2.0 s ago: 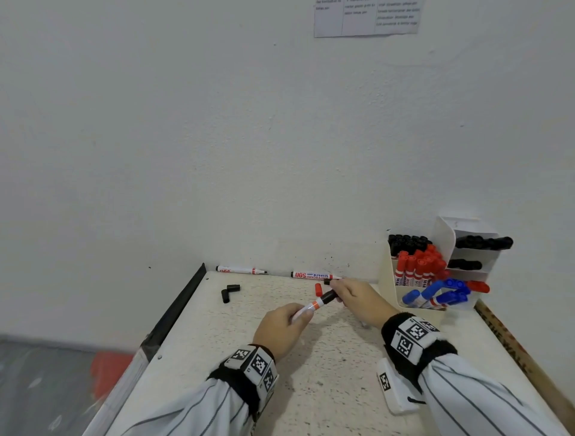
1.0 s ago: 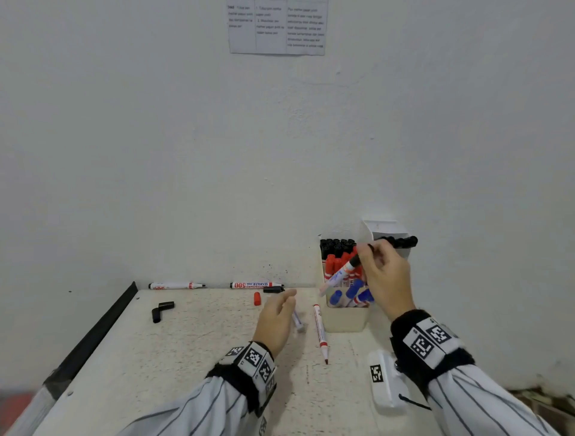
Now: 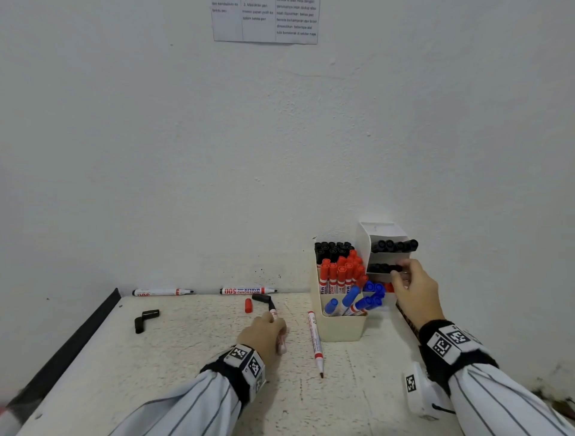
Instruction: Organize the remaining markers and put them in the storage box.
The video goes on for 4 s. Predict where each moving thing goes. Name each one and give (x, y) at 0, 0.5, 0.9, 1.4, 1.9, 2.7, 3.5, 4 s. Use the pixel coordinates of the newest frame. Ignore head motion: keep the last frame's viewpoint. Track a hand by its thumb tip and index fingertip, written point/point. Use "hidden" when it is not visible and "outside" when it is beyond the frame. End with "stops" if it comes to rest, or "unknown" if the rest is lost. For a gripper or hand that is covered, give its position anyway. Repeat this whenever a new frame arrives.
black whiteboard marker: (277, 322) (262, 322) (230, 326) (188, 335) (196, 341) (199, 338) (202, 337) (204, 337)
black marker cap: (260, 298) (260, 298) (260, 298) (258, 295) (265, 312) (257, 310) (216, 327) (213, 329)
left hand: (279, 343)/(283, 326) (275, 341)/(276, 332) (230, 324)/(228, 325) (177, 337)/(187, 329) (194, 336)/(197, 335) (193, 336)/(199, 335) (205, 333)/(208, 323) (207, 335)/(203, 356)
right hand: (395, 271)/(396, 264) (407, 266)/(408, 260) (308, 224)/(300, 222) (261, 310)/(251, 300) (268, 316)/(273, 318) (257, 307)/(255, 298) (217, 312)/(222, 327) (211, 307)/(224, 330)

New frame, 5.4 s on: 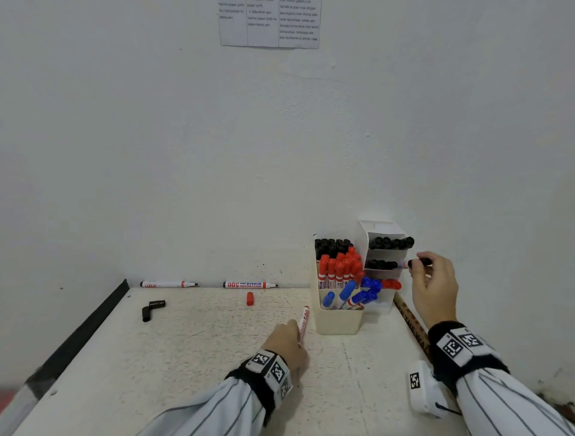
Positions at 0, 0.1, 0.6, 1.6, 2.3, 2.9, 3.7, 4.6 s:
red whiteboard marker: (303, 327) (301, 329) (249, 318) (186, 327) (194, 320) (187, 314) (314, 250) (321, 265)
red marker cap: (250, 298) (250, 298) (248, 300) (244, 303) (216, 309) (203, 307) (327, 229) (327, 256)
left hand: (301, 346)/(296, 332) (297, 344)/(292, 332) (240, 285)/(236, 284) (188, 335)/(198, 315) (202, 318)/(208, 310) (198, 307)/(200, 328) (249, 294)/(247, 281) (232, 295)/(231, 292)
right hand: (417, 260)/(420, 254) (410, 259)/(416, 255) (411, 251)/(409, 250) (244, 305)/(245, 312) (212, 300)/(216, 313) (196, 291)/(204, 308) (321, 225)/(319, 227) (332, 245)/(327, 246)

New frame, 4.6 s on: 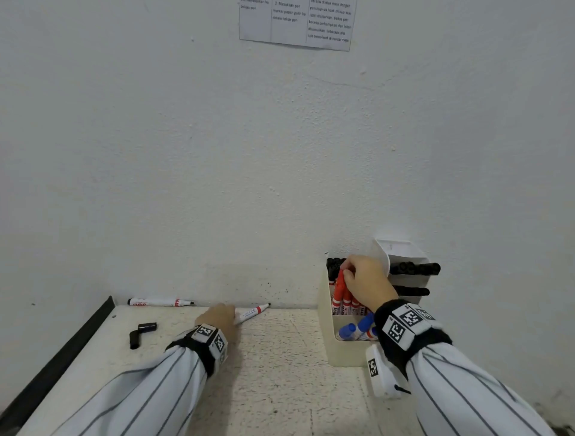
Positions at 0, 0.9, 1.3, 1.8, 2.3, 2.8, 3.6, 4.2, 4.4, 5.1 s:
white marker with black tip: (248, 314) (92, 336) (101, 356) (133, 354) (153, 350) (186, 336) (351, 262) (364, 256) (364, 249) (352, 240)
black marker cap: (135, 340) (135, 340) (138, 343) (156, 319) (162, 338) (189, 326) (366, 238) (382, 238) (382, 232) (363, 219)
black marker cap: (147, 327) (147, 327) (147, 327) (147, 327) (147, 327) (147, 327) (164, 332) (177, 335) (191, 338) (187, 331)
left hand: (233, 317)/(232, 313) (62, 356)/(69, 358) (70, 372)/(75, 376) (103, 366)/(113, 361) (120, 362)/(135, 356) (168, 335)/(173, 362) (159, 333)/(162, 331) (177, 335)/(175, 332) (193, 340)/(189, 335) (192, 331)/(189, 326)
right hand: (348, 267)/(342, 268) (151, 334)/(143, 316) (139, 346)/(137, 350) (153, 323)/(152, 312) (161, 334)/(156, 338) (180, 304)/(190, 326) (360, 237)/(356, 236) (379, 238)/(373, 233) (379, 233)/(374, 229) (363, 223)/(355, 219)

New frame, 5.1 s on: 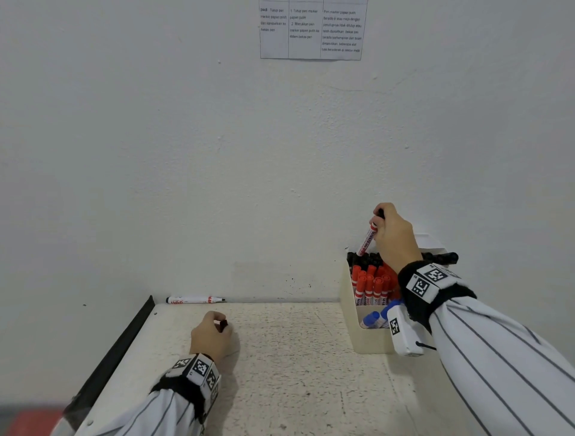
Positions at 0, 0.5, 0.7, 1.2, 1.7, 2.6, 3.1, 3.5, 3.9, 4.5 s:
white marker with black tip: (370, 235) (360, 240) (353, 246) (357, 247) (351, 253) hidden hidden hidden hidden hidden
black marker cap: (380, 214) (365, 219) (355, 230) (361, 228) hidden hidden hidden hidden hidden hidden
white marker with black tip: (195, 299) (195, 299) (195, 299) (195, 299) (195, 299) (195, 299) (195, 299) (195, 299) (194, 300) (211, 298)
black marker cap: (222, 325) (225, 327) (226, 327) (227, 328) (229, 329) (227, 329) (226, 329) (201, 329) (160, 334) (165, 332)
left hand: (227, 324)/(224, 319) (229, 326)/(226, 322) (230, 327)/(227, 323) (231, 328)/(228, 325) (233, 327)/(231, 325) (233, 328)/(230, 325) (230, 328)/(227, 324) (205, 326)/(205, 323) (162, 332)/(163, 323) (171, 330)/(172, 323)
right hand: (381, 218)/(373, 214) (361, 219)/(364, 213) (357, 232)/(361, 224) (361, 228)/(360, 226) (356, 242)/(358, 242) (352, 253)/(356, 255) (348, 269)/(348, 259) (294, 249)/(299, 252) (208, 310)/(209, 295) (215, 291)/(217, 290)

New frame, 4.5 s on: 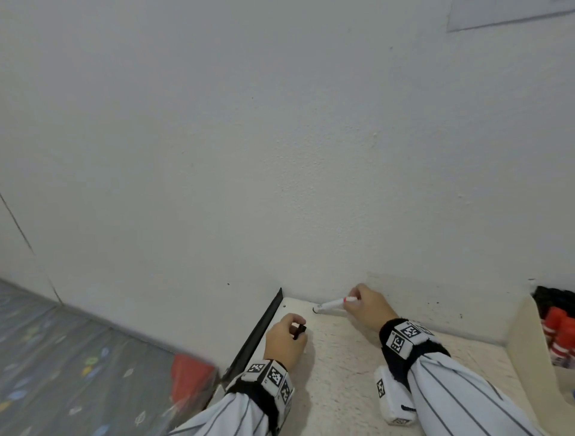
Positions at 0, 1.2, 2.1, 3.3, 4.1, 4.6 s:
white marker with black tip: (338, 304) (473, 392) outside outside outside outside
black marker cap: (299, 331) hidden outside outside outside outside
left hand: (304, 330)/(306, 324) (461, 357)/(449, 370) outside outside stops
right hand: (346, 299)/(348, 298) (478, 389)/(490, 424) outside outside outside outside

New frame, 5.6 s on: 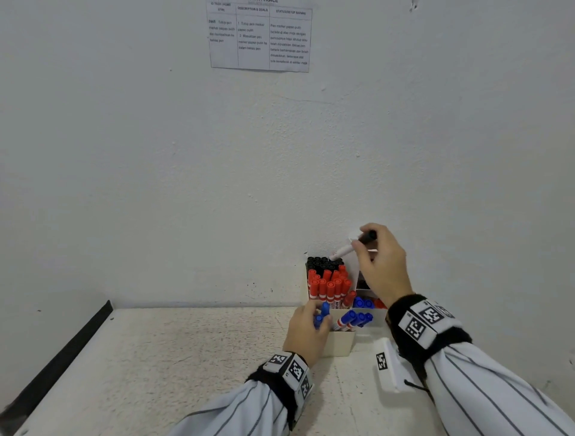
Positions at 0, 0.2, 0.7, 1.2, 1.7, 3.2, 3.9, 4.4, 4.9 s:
white marker with black tip: (354, 245) (333, 244) (326, 239) (330, 239) (333, 240) (350, 245) (349, 249) (360, 244) (338, 261)
black marker cap: (368, 236) (344, 232) (333, 223) (338, 224) (343, 224) (354, 226) (354, 229) (363, 215) (337, 259)
left hand: (329, 312)/(325, 302) (330, 320)/(319, 297) (325, 328)/(323, 318) stops
right hand: (355, 240)/(359, 230) (337, 236)/(337, 227) (327, 227)/(325, 223) (333, 228)/(332, 225) (337, 227)/(336, 223) (355, 233)/(348, 225) (353, 234)/(346, 229) (358, 213)/(356, 208) (338, 262)/(338, 263)

